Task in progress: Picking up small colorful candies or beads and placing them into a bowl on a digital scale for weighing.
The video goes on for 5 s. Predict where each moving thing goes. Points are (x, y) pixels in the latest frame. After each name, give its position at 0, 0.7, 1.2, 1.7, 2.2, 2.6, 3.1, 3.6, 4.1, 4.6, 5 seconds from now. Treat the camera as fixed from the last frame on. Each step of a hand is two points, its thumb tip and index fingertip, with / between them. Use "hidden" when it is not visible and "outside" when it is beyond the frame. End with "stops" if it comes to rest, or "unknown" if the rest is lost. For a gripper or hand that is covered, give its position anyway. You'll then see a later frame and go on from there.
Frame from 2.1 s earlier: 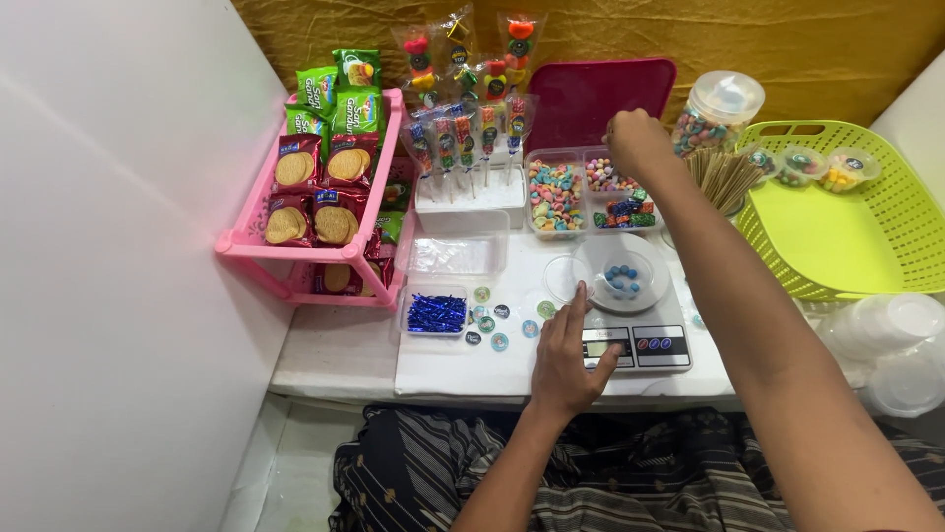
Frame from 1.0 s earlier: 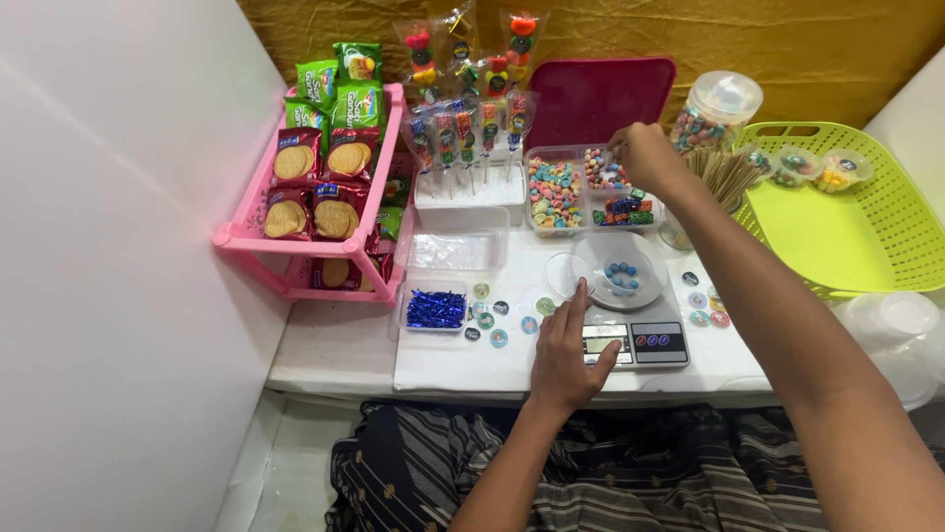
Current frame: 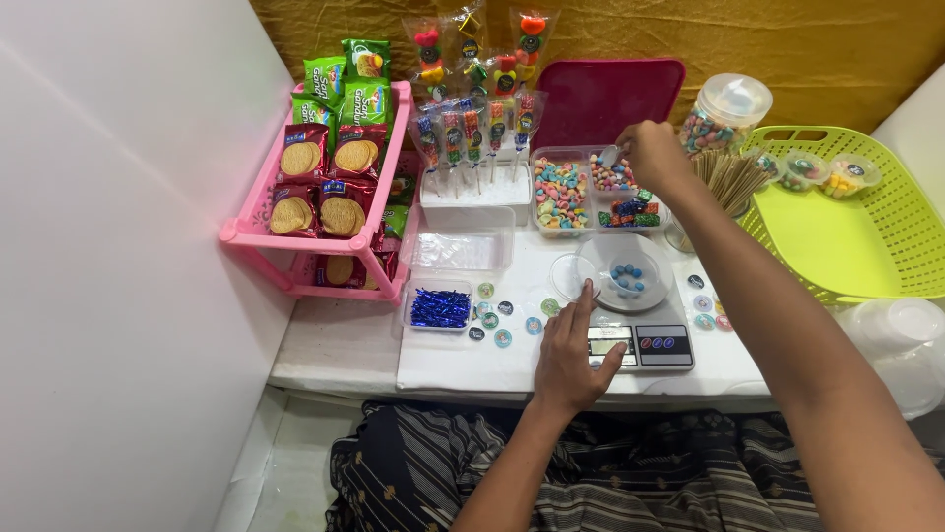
small metal spoon: (613, 154) (626, 165) (630, 176) (623, 167) (617, 174) (624, 173) (662, 261) (674, 264) (672, 277) (685, 211) (630, 148)
right hand: (627, 156)/(615, 146) (640, 175)/(631, 162) (637, 193)/(633, 180) (632, 173)/(624, 164) (640, 184)/(625, 173) (653, 189)/(636, 171) (694, 288)/(667, 271) (710, 274)/(693, 264) (705, 277)/(695, 272) (695, 208)/(709, 204) (635, 143)/(645, 139)

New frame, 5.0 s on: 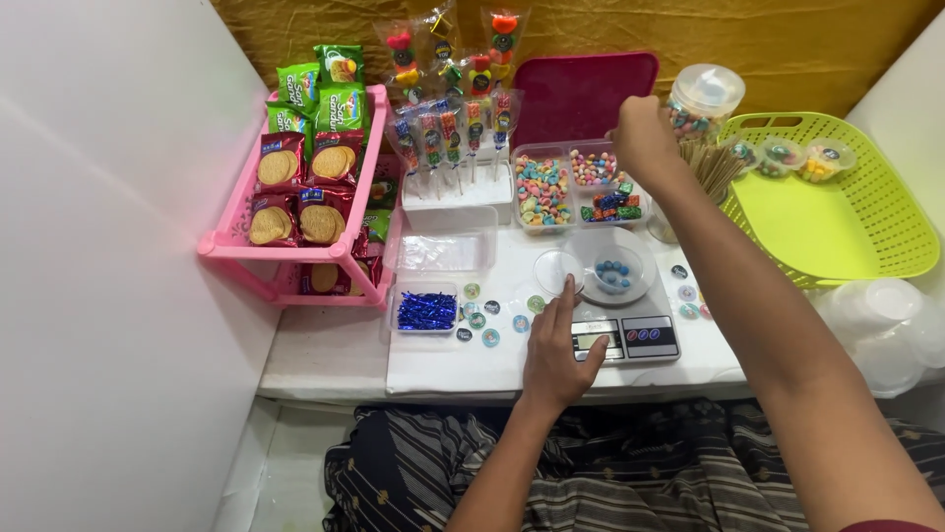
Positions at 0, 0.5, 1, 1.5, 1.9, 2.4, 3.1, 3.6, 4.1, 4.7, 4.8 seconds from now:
small metal spoon: (610, 142) (610, 158) (610, 174) (612, 176) (607, 172) (608, 170) (600, 158) (613, 145) (597, 154) (602, 150) (606, 150)
right hand: (614, 137)/(624, 132) (607, 155)/(616, 156) (610, 171)/(618, 182) (626, 185)/(628, 190) (622, 175)/(624, 180) (624, 170)/(625, 171) (621, 160)/(614, 158) (632, 148)/(628, 148) (619, 154)/(610, 154) (614, 155)/(603, 152) (620, 152)/(607, 143)

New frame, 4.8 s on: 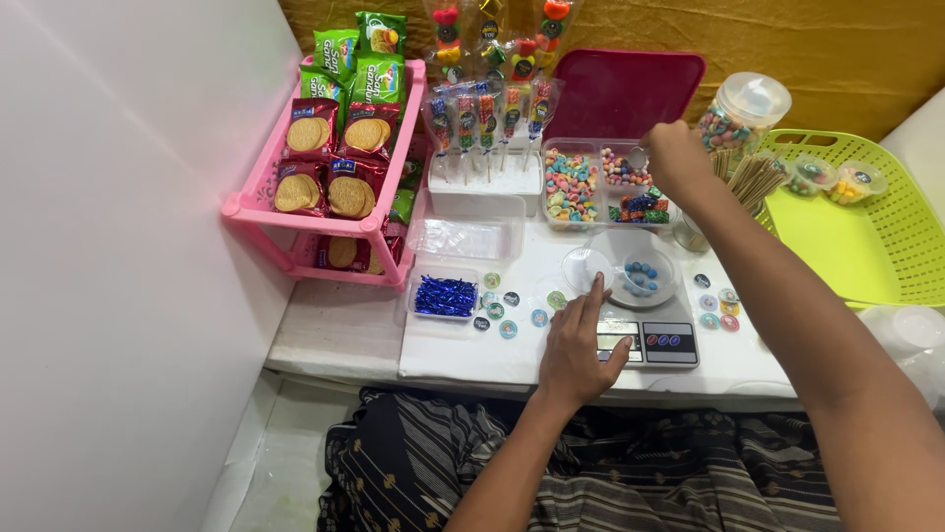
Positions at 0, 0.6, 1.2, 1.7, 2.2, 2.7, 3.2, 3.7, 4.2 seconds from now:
small metal spoon: (641, 157) (642, 153) (643, 163) (637, 171) (644, 176) (644, 164) (643, 167) stops
right hand: (655, 161)/(642, 150) (661, 149)/(643, 140) (658, 153)/(650, 151) (653, 160)/(651, 160) (645, 185)/(652, 171) (649, 182)/(651, 162) (651, 182)/(651, 162) (655, 192)/(648, 170) (659, 188)/(652, 169)

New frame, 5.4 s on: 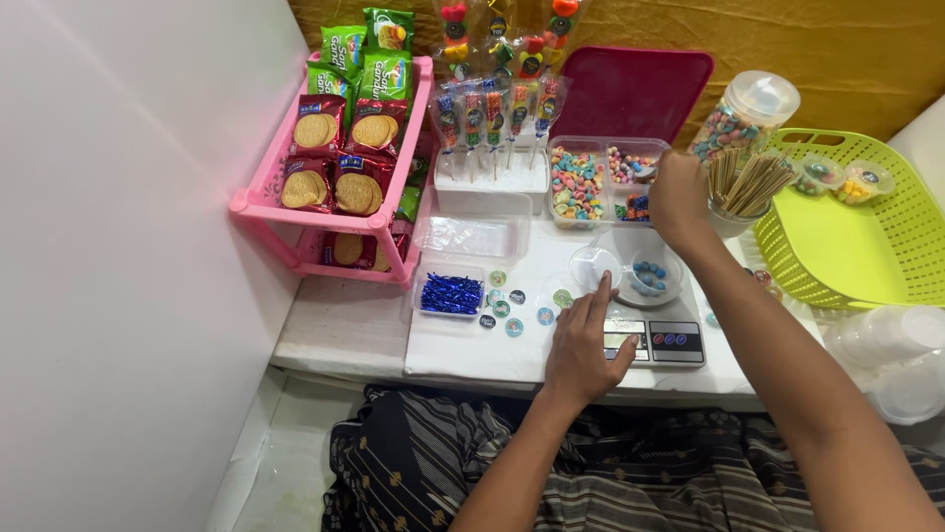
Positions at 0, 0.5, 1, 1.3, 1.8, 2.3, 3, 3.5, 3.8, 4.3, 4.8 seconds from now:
right hand: (666, 179)/(661, 169) (661, 154)/(662, 146) (666, 157)/(668, 147) (665, 155)/(668, 146) (666, 143)/(664, 134) (672, 129)/(667, 126) (669, 140)/(668, 134) (673, 154)/(673, 147) (656, 180)/(656, 174) (652, 196)/(653, 175) (648, 190)/(649, 177)

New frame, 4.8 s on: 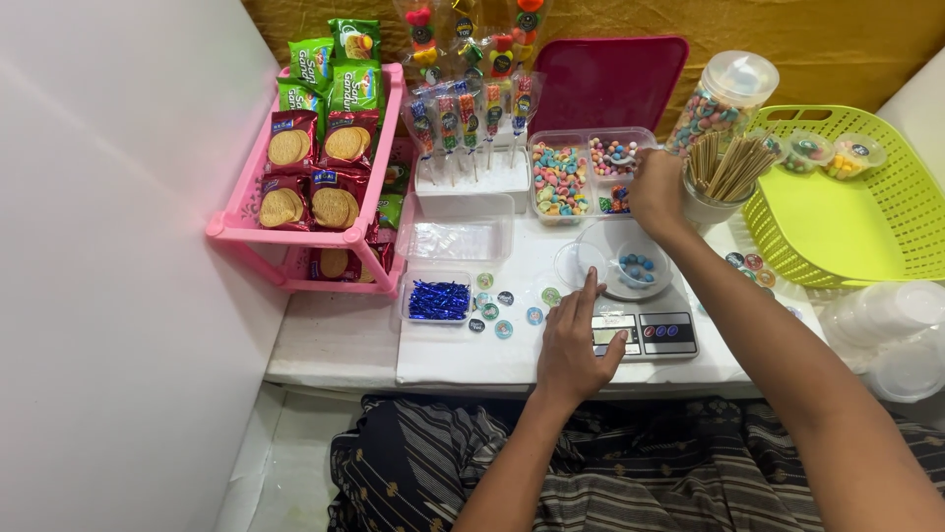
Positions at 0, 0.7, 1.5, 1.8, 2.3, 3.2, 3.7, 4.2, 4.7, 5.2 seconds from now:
small metal spoon: (635, 161) (634, 155) (631, 153) (634, 151) (633, 147) (667, 266) (671, 267) (684, 207) (659, 175) (642, 152)
right hand: (631, 176)/(631, 164) (646, 170)/(644, 150) (640, 175)/(636, 172) (646, 168)/(647, 154) (648, 171)/(648, 151) (707, 285)/(679, 268) (716, 279)/(679, 263) (705, 222)/(697, 204) (652, 124)/(644, 131) (660, 126)/(658, 129)

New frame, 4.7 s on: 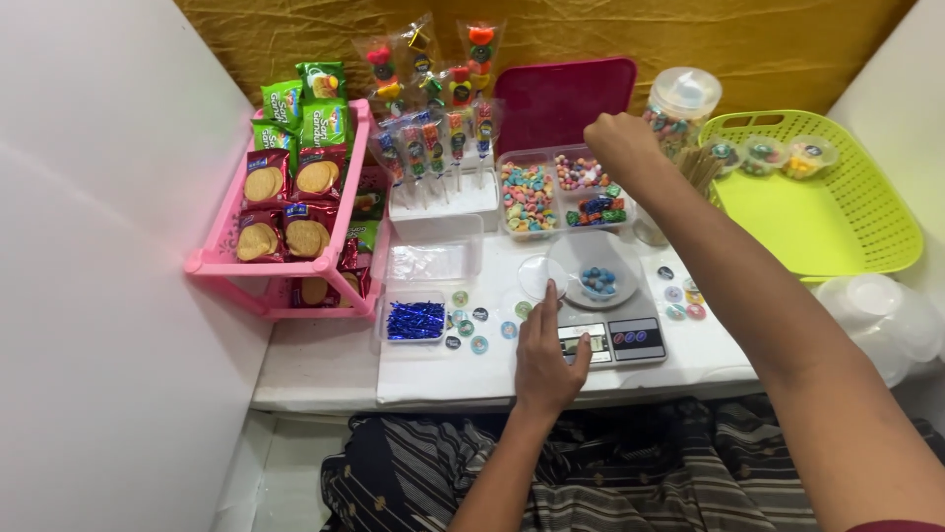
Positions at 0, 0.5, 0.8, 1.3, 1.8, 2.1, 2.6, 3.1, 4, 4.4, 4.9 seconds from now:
small metal spoon: (621, 188) (607, 166) (605, 165) (604, 162) (603, 160) (601, 158) (606, 153) (647, 268) (633, 270) (631, 272) (626, 274)
right hand: (613, 140)/(606, 147) (622, 141)/(620, 143) (616, 144)/(614, 145) (625, 159)/(623, 159) (630, 153)/(630, 155) (624, 160)/(632, 155) (634, 164)/(632, 171) (686, 291)/(674, 278) (666, 271)/(644, 267) (664, 270)/(643, 271) (655, 267)/(636, 272)

